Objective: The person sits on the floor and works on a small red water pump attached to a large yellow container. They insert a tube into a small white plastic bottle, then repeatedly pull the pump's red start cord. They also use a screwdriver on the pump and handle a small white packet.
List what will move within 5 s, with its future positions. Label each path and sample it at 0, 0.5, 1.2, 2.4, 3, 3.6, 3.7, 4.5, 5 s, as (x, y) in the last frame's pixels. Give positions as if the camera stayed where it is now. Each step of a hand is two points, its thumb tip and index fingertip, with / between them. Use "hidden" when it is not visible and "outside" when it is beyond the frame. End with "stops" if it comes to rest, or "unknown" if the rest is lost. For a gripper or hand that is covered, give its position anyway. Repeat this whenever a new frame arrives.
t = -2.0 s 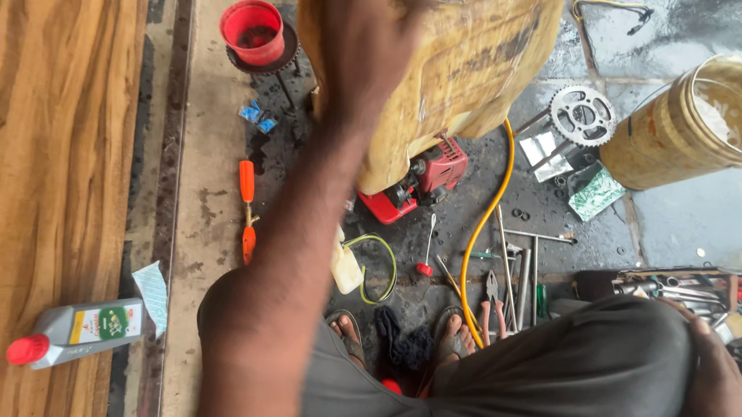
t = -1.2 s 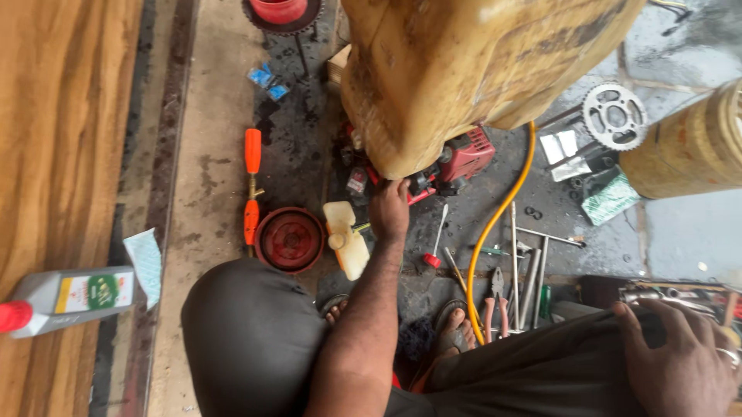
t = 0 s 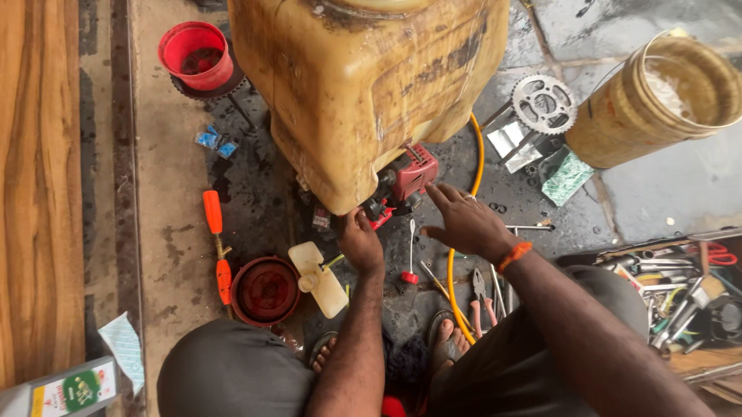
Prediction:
left hand: (361, 211)/(358, 207) (360, 219)/(362, 213) (358, 210)/(358, 208) (361, 209)/(359, 211) (361, 210)/(356, 206) (362, 206)/(357, 205) (360, 204)/(353, 203) (351, 204)/(355, 207) (368, 195)/(355, 192)
right hand: (421, 234)/(430, 184) (409, 211)/(416, 158) (407, 212)/(418, 158) (411, 213)/(420, 161) (411, 217)/(420, 163) (408, 213)/(414, 161) (409, 219)/(419, 163) stops

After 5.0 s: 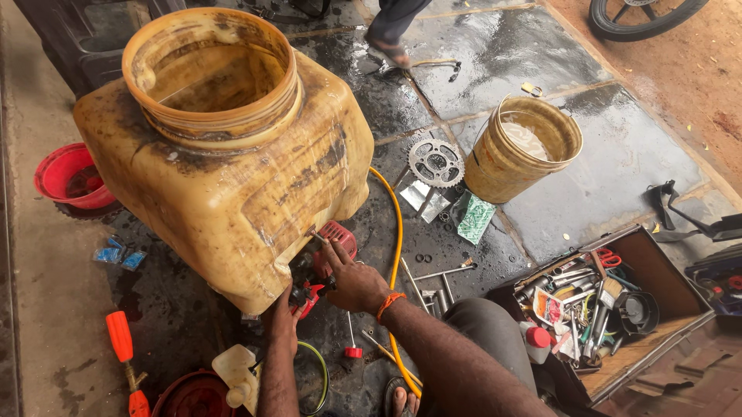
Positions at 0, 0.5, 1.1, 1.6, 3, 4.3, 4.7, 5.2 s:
left hand: (288, 283)/(277, 280) (278, 296)/(284, 284) (267, 313)/(278, 308) (261, 328)/(263, 330) (267, 313)/(264, 313) (294, 295)/(292, 280) (316, 301)/(278, 284) (315, 299)/(285, 290)
right hand: (331, 298)/(330, 242) (332, 297)/(330, 240) (327, 297)/(321, 249) (333, 305)/(331, 266) (325, 316)/(327, 276) (332, 324)/(330, 285) (341, 323)/(340, 285) (343, 322)/(343, 283)

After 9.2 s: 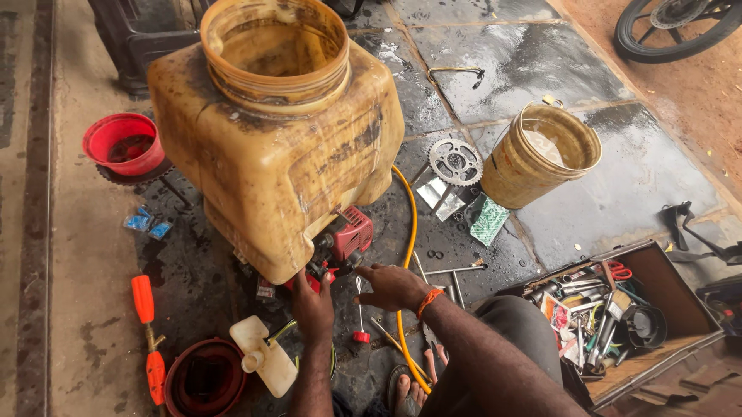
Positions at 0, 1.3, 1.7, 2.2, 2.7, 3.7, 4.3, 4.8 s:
left hand: (329, 274)/(301, 262) (318, 263)/(303, 264) (318, 266)/(302, 267) (407, 314)/(408, 316) (437, 355)/(439, 347) (338, 320)/(342, 314) (455, 410)/(433, 370) (437, 409)/(420, 384)
right hand: (354, 303)/(357, 268) (355, 302)/(358, 269) (353, 302)/(355, 267) (355, 283)/(354, 248) (351, 296)/(350, 247) (363, 287)/(364, 242) (347, 295)/(349, 247) (350, 294)/(350, 243)

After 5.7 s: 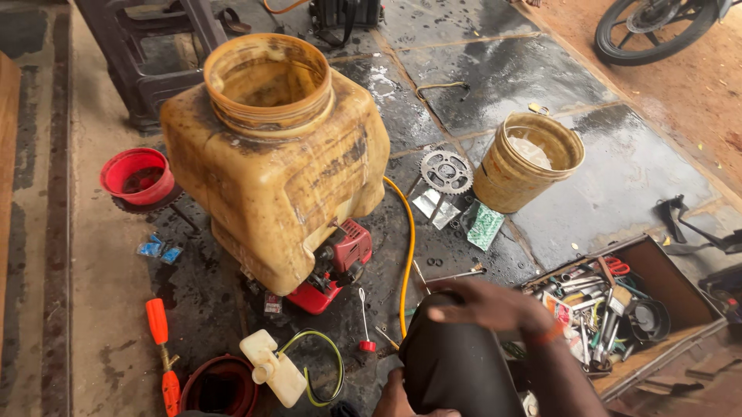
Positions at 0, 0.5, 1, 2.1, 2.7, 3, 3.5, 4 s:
small silver-white foil packet: hidden hidden hidden hidden outside (325, 144) (350, 309) (350, 321)
left hand: (446, 414)/(402, 365) (411, 372)/(396, 365) (333, 309)/(338, 310) (342, 315)/(344, 314) (329, 310)/(333, 310) (310, 305)/(318, 296) (333, 317)/(340, 313) (330, 318)/(333, 318)
right hand: (430, 312)/(419, 280) (454, 321)/(446, 292) (490, 167)/(474, 154) (480, 141)/(434, 139) outside (359, 154)/(355, 147) (372, 308)/(372, 302) (367, 311)/(359, 299)

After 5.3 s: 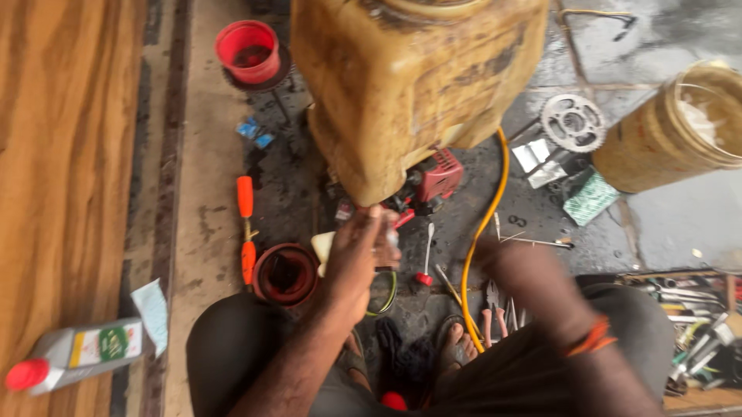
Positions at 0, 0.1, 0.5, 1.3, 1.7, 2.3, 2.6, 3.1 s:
small silver-white foil packet: (391, 237) (399, 244) (422, 251) (431, 242) (427, 236) (426, 243) (422, 249) (428, 246)
left hand: (375, 214)/(392, 220) (384, 221)/(402, 223) (415, 245)/(422, 231) (422, 243)/(422, 248) (416, 237)/(413, 240) (428, 246)/(432, 242) stops
right hand: (481, 266)/(472, 255) (510, 241)/(505, 228) (444, 260)/(435, 252) (442, 249)/(444, 250) (444, 247)/(444, 240) (445, 257)/(439, 235) (440, 264)/(432, 240) (443, 261)/(437, 245)

